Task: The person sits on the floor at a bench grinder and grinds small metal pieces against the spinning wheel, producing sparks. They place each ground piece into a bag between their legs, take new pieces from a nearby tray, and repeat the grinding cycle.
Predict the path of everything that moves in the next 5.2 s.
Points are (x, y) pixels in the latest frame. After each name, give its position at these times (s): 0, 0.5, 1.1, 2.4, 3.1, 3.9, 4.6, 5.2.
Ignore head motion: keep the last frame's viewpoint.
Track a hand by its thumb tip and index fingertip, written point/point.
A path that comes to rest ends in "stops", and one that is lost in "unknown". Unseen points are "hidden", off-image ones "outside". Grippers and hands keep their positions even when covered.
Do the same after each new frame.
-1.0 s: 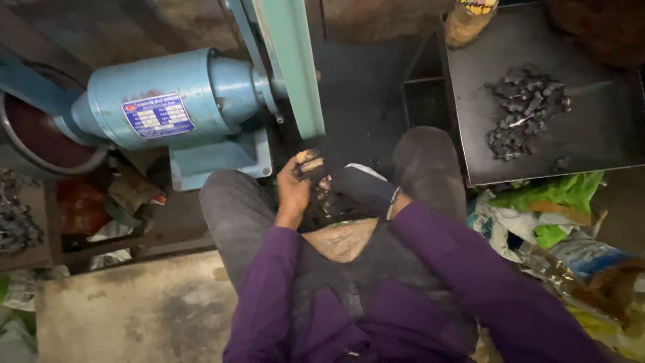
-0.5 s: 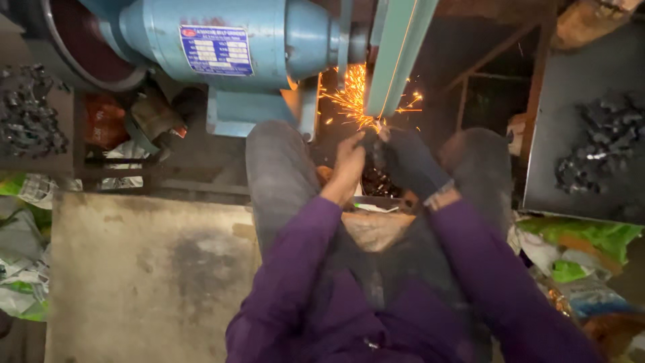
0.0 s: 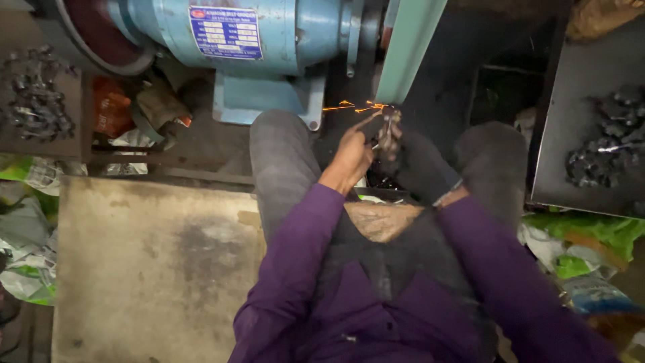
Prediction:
small dark metal piece: (388, 135) (385, 136) (393, 121) hidden hidden hidden hidden hidden
small dark metal piece: hidden hidden hidden hidden (373, 141) (390, 122) (386, 136) (401, 116)
left hand: (378, 128)/(393, 117) (375, 134)/(383, 125) (390, 132)/(399, 116) (386, 167)/(396, 154) (365, 140)/(369, 129) (374, 140)/(380, 120) (375, 134)/(385, 114) (392, 135)/(401, 114)
right hand: (395, 126)/(388, 133) (390, 140)/(389, 130) (401, 127)/(397, 128) (469, 115)/(472, 112) (381, 150)/(379, 144) (388, 136)/(383, 134) (392, 129)/(386, 131) (415, 113)/(403, 118)

